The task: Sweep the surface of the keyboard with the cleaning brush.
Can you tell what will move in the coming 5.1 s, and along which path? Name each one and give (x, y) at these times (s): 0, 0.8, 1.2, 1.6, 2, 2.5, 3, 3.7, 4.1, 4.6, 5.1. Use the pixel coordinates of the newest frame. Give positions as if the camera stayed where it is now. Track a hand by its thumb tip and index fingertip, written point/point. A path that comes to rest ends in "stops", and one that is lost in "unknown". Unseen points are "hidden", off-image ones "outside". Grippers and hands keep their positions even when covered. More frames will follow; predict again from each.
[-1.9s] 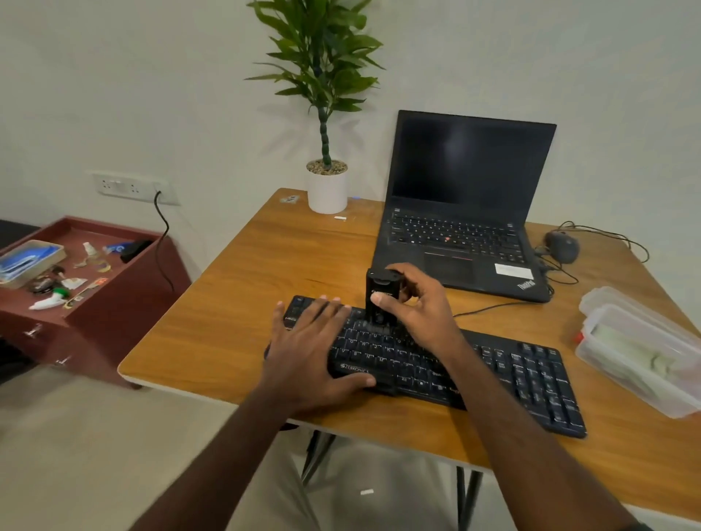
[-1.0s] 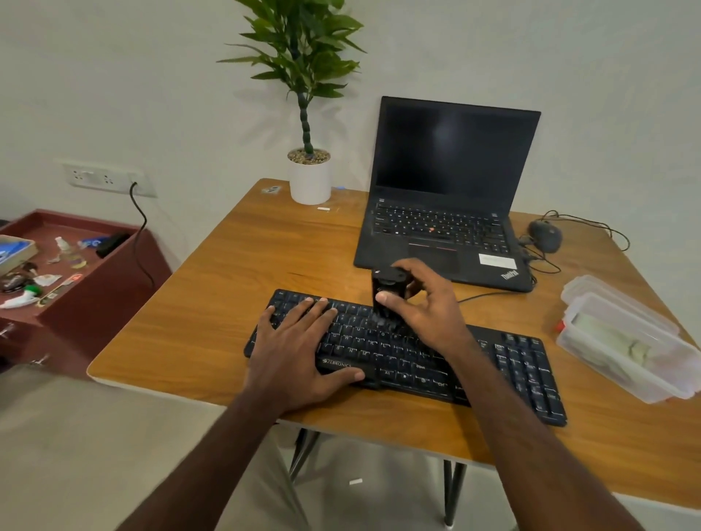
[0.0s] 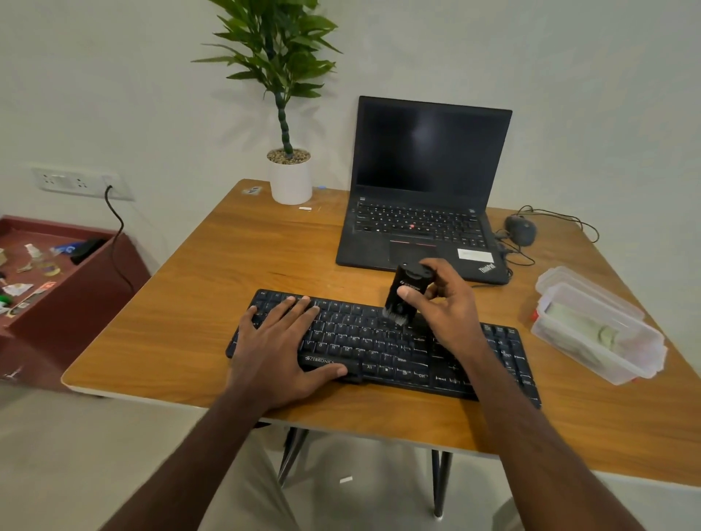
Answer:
black cleaning brush: (406, 293) (423, 304) (444, 297) (468, 293) (475, 310) (450, 305) (422, 303) (434, 300) (448, 306) (495, 308) (507, 315)
left hand: (345, 363)/(316, 306) (345, 363)/(314, 306) (346, 363)/(315, 306) (360, 370)/(328, 313) (444, 386)/(412, 309) (424, 379)/(393, 307) stops
right hand: (400, 290)/(413, 266) (418, 302)/(429, 279) (438, 294)/(448, 274) (460, 290)/(469, 269) (466, 307)/(470, 287) (443, 305)/(446, 284) (417, 306)/(419, 282) (430, 302)/(435, 278) (443, 308)/(443, 287) (487, 307)/(488, 284) (501, 315)/(502, 294)

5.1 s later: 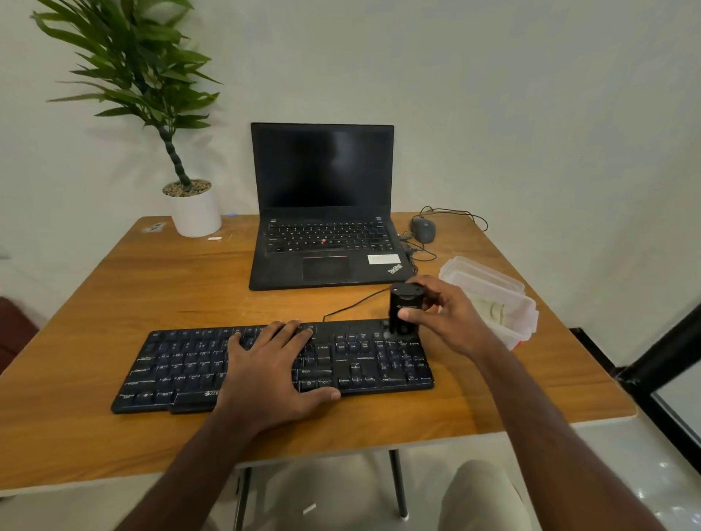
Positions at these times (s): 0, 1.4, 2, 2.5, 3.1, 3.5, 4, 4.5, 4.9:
black cleaning brush: (405, 310) (411, 304) (268, 318) (161, 334) (152, 341) (133, 346) (126, 351) (185, 326) (194, 338)
left hand: (339, 388)/(310, 324) (337, 392)/(310, 322) (155, 409)/(142, 328) (148, 422)/(140, 344) (157, 422)/(148, 343) (158, 424)/(154, 354) (153, 423)/(154, 354) (158, 421)/(148, 339) (157, 422)/(147, 339)
right hand: (400, 311)/(399, 292) (406, 303)/(407, 282) (260, 322)/(264, 294) (147, 338)/(157, 310) (134, 345)/(140, 317) (118, 350)/(125, 320) (116, 354)/(118, 325) (171, 327)/(180, 305) (180, 340)/(184, 318)

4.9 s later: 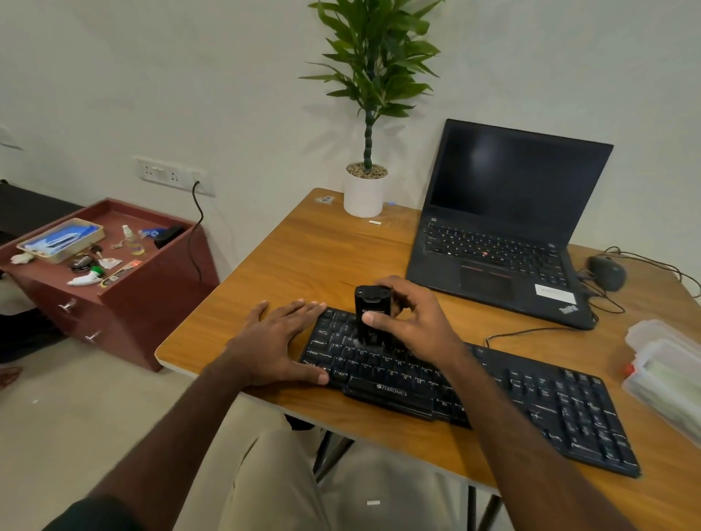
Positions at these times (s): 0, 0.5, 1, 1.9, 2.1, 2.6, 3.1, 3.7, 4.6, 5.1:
black cleaning brush: (373, 315) (365, 309) (441, 330) (406, 325) (431, 322) (471, 333) (445, 331) (466, 338) (505, 346) (526, 348)
left hand: (326, 377)/(323, 300) (327, 375)/(323, 300) (326, 375)/(322, 299) (326, 373)/(323, 299) (327, 374)/(323, 299) (327, 374)/(322, 298) (438, 416)/(404, 335) (436, 411)/(397, 337) stops
right hand: (365, 313)/(366, 294) (355, 310)/(360, 289) (430, 327)/(432, 310) (395, 328)/(397, 306) (418, 321)/(422, 302) (464, 329)/(460, 308) (434, 336)/(437, 309) (456, 342)/(459, 314) (495, 344)/(500, 318) (520, 342)/(523, 320)

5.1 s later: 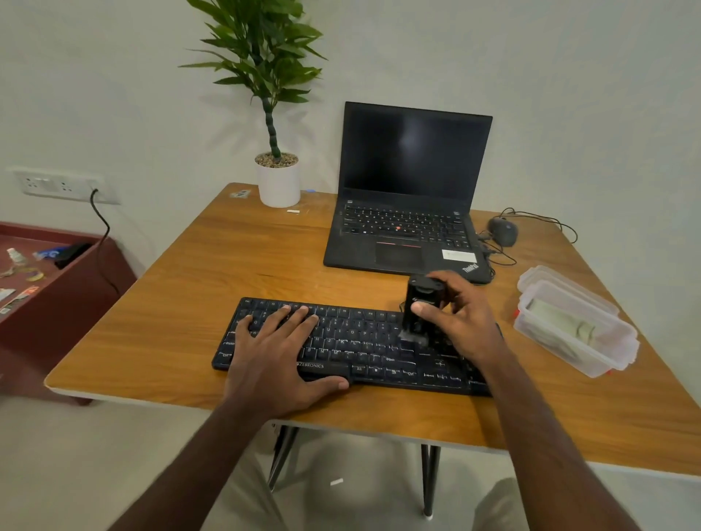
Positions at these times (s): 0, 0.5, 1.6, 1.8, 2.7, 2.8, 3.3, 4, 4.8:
black cleaning brush: (423, 307) (430, 305) (436, 307) (449, 287) (421, 304) (441, 306) (445, 300) (478, 309) (497, 310)
left hand: (349, 378)/(313, 316) (348, 377)/(313, 316) (337, 368)/(303, 305) (361, 373)/(328, 315) (405, 358)/(371, 322) stops
right hand: (415, 302)/(419, 281) (425, 298)/(432, 277) (426, 307)/(443, 280) (442, 286)/(457, 265) (414, 304)/(415, 282) (432, 306)/(435, 284) (441, 299)/(440, 279) (473, 305)/(471, 290) (492, 306)/(495, 288)

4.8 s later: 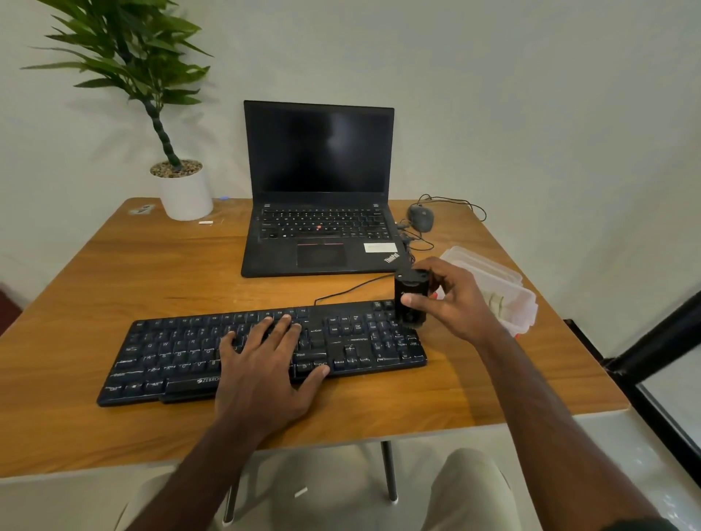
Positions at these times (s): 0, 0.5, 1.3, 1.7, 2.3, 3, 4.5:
black cleaning brush: (411, 298) (371, 298) (368, 292) (407, 292) (269, 309) (97, 338) (131, 324)
left hand: (326, 362)/(293, 333) (325, 363)/(294, 333) (325, 364)/(294, 331) (325, 364)/(295, 329) (140, 390)/(132, 323) (136, 410)/(132, 340) (138, 410)/(127, 328)
right hand: (405, 295)/(407, 277) (365, 297)/(367, 277) (364, 291)/(367, 273) (400, 289)/(402, 268) (262, 305)/(268, 284) (81, 340)/(92, 304) (118, 323)/(125, 303)

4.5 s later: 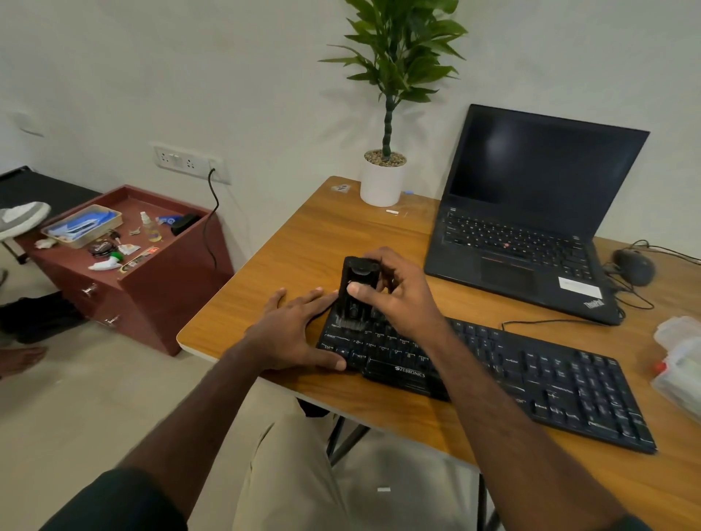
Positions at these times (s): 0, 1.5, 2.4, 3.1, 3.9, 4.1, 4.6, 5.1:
black cleaning brush: (357, 289) (410, 309) (421, 305) (440, 317) (486, 320) (455, 321) (458, 324) (481, 328)
right hand: (351, 285)/(356, 269) (399, 306)/(401, 287) (413, 303)/(416, 285) (430, 316)/(433, 294) (479, 316)/(478, 296) (447, 321)/(450, 300) (447, 326)/(448, 304) (476, 324)/(473, 303)

